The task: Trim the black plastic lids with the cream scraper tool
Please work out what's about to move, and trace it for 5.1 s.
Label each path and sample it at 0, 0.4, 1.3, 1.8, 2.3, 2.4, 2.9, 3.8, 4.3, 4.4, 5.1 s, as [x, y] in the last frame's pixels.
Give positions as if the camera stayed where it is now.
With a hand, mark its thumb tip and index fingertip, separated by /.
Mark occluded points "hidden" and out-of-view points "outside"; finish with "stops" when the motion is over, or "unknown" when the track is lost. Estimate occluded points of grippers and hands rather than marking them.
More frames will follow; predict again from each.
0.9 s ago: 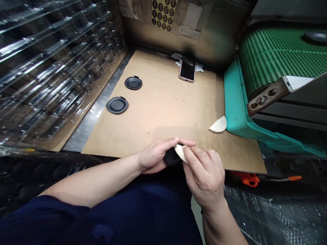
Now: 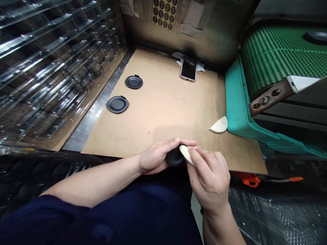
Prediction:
cream scraper tool: [186, 154] [183, 157] [177, 160] [175, 166] [178, 160] [192, 161] [188, 160] [182, 167] [171, 158] [169, 158] [186, 156]
black plastic lid: [175, 157] [173, 160] [176, 152] [176, 153] [175, 151] [172, 151] stops
left hand: [181, 138]/[197, 144] [180, 140]/[195, 146] [177, 137]/[196, 140] [178, 141]/[197, 143] [175, 134]/[195, 140] [169, 129]/[194, 137] [171, 137]/[194, 136] [168, 136]/[189, 140] [162, 126]/[187, 145] [162, 126]/[187, 144] [171, 135]/[189, 139]
right hand: [192, 159]/[189, 151] [189, 159]/[185, 151] [183, 163]/[179, 155] [181, 167]/[176, 163] [181, 165]/[177, 161] [189, 163]/[187, 155] [191, 163]/[189, 153] [180, 168]/[179, 162] [169, 164]/[167, 156] [169, 164]/[167, 155] [185, 159]/[184, 152]

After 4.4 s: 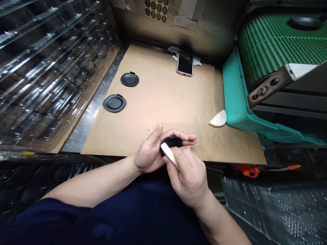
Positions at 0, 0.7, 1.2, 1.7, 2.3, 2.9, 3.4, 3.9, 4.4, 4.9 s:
cream scraper tool: [170, 154] [187, 151] [176, 158] [187, 151] [194, 151] [168, 155] [168, 161] [183, 158] [195, 156] [204, 148]
left hand: [161, 122]/[188, 139] [171, 130]/[189, 134] [171, 133]/[191, 133] [171, 131]/[190, 133] [169, 129]/[188, 130] [164, 124]/[188, 140] [166, 126]/[188, 138] [169, 129]/[187, 134] [168, 129]/[188, 131] [168, 129]/[190, 130]
right hand: [171, 160]/[167, 151] [185, 154]/[184, 147] [181, 160]/[178, 154] [189, 154]/[188, 150] [191, 152]/[191, 147] [170, 159]/[167, 152] [170, 164]/[167, 156] [182, 160]/[180, 153] [191, 158]/[190, 152] [198, 150]/[200, 145]

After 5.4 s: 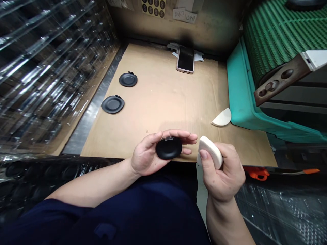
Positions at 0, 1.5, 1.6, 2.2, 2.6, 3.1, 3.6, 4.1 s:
cream scraper tool: [211, 152] [204, 142] [205, 142] [204, 142] [204, 143] [206, 140] [205, 140] [188, 156]
black plastic lid: [169, 148] [143, 125] [143, 123] [130, 75] [129, 76] [128, 77] stops
black plastic lid: [306, 3] [306, 3] [306, 3] [306, 3] [306, 3] outside [178, 121] [175, 146]
left hand: [162, 131]/[188, 135] [147, 135]/[146, 113] [147, 130]/[146, 111] [142, 77]/[128, 67] [233, 31]/[229, 7] [299, 9]/outside [185, 115]/[176, 112] [170, 129]/[192, 132]
right hand: [202, 152]/[209, 147] [201, 137]/[200, 135] [201, 137]/[200, 135] [203, 137]/[199, 135] [205, 139]/[200, 137] [205, 141]/[201, 139] [204, 138]/[201, 137] [185, 159]/[183, 152]

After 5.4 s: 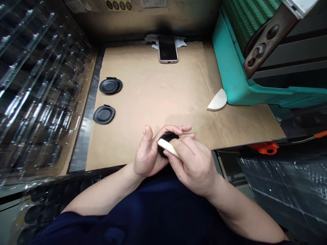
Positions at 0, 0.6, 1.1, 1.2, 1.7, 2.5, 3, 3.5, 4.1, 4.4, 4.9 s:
cream scraper tool: [168, 148] [162, 169] [169, 147] [166, 155] [165, 155] [180, 151] [183, 145] [185, 145] [172, 161] [194, 157] [172, 169]
left hand: [148, 123]/[181, 135] [144, 122]/[176, 135] [145, 125]/[179, 137] [144, 125]/[179, 136] [145, 126]/[181, 136] [162, 130]/[175, 128] [165, 131]/[186, 126] [166, 132]/[186, 127] [161, 128]/[182, 130] [160, 126]/[183, 129] [152, 123]/[180, 127]
right hand: [170, 153]/[167, 147] [165, 171]/[161, 167] [169, 153]/[168, 148] [167, 156]/[166, 154] [166, 158]/[164, 153] [180, 155]/[178, 154] [183, 146]/[181, 140] [183, 148]/[181, 139] [174, 163]/[170, 159] [185, 162]/[188, 155] [173, 168]/[161, 155]

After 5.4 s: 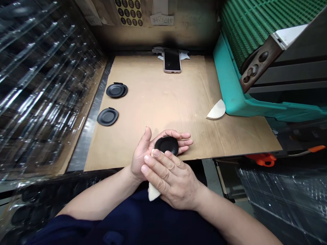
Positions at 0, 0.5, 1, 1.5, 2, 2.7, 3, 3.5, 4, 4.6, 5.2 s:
cream scraper tool: [154, 185] [156, 179] [157, 187] [160, 176] [157, 181] [160, 184] [162, 184] [160, 189] stops
black plastic lid: [167, 146] [170, 145] [170, 148] [171, 143] [171, 145] [171, 148] [172, 147] stops
left hand: [150, 125]/[177, 138] [149, 126]/[179, 140] [149, 127]/[180, 142] [148, 127]/[180, 143] [148, 127]/[181, 141] [154, 128]/[183, 144] [158, 129]/[184, 144] [164, 137]/[184, 148] [166, 139]/[184, 148] stops
right hand: [158, 182]/[145, 166] [159, 181]/[147, 163] [159, 185]/[146, 166] [160, 180]/[149, 160] [161, 182]/[148, 165] [164, 184]/[150, 169] [166, 184]/[152, 168] [163, 185]/[151, 170] [166, 185]/[150, 171] [165, 182]/[151, 170] [167, 183]/[152, 169]

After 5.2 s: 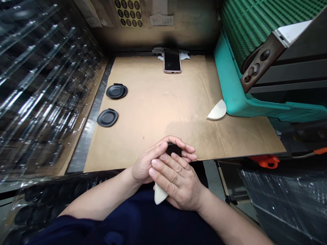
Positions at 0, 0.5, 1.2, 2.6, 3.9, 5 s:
cream scraper tool: [160, 190] [168, 181] [172, 183] [195, 169] [191, 176] [191, 176]
black plastic lid: [173, 150] [167, 148] [167, 149] [167, 153] stops
left hand: [166, 141]/[182, 148] [162, 136]/[179, 141] [163, 135]/[185, 135] [163, 137]/[185, 139] [165, 144]/[187, 144] [167, 148]/[187, 146]
right hand: [166, 185]/[151, 171] [174, 176]/[160, 164] [177, 178]/[163, 165] [187, 170]/[187, 155] [184, 174]/[181, 160] [184, 175]/[181, 161]

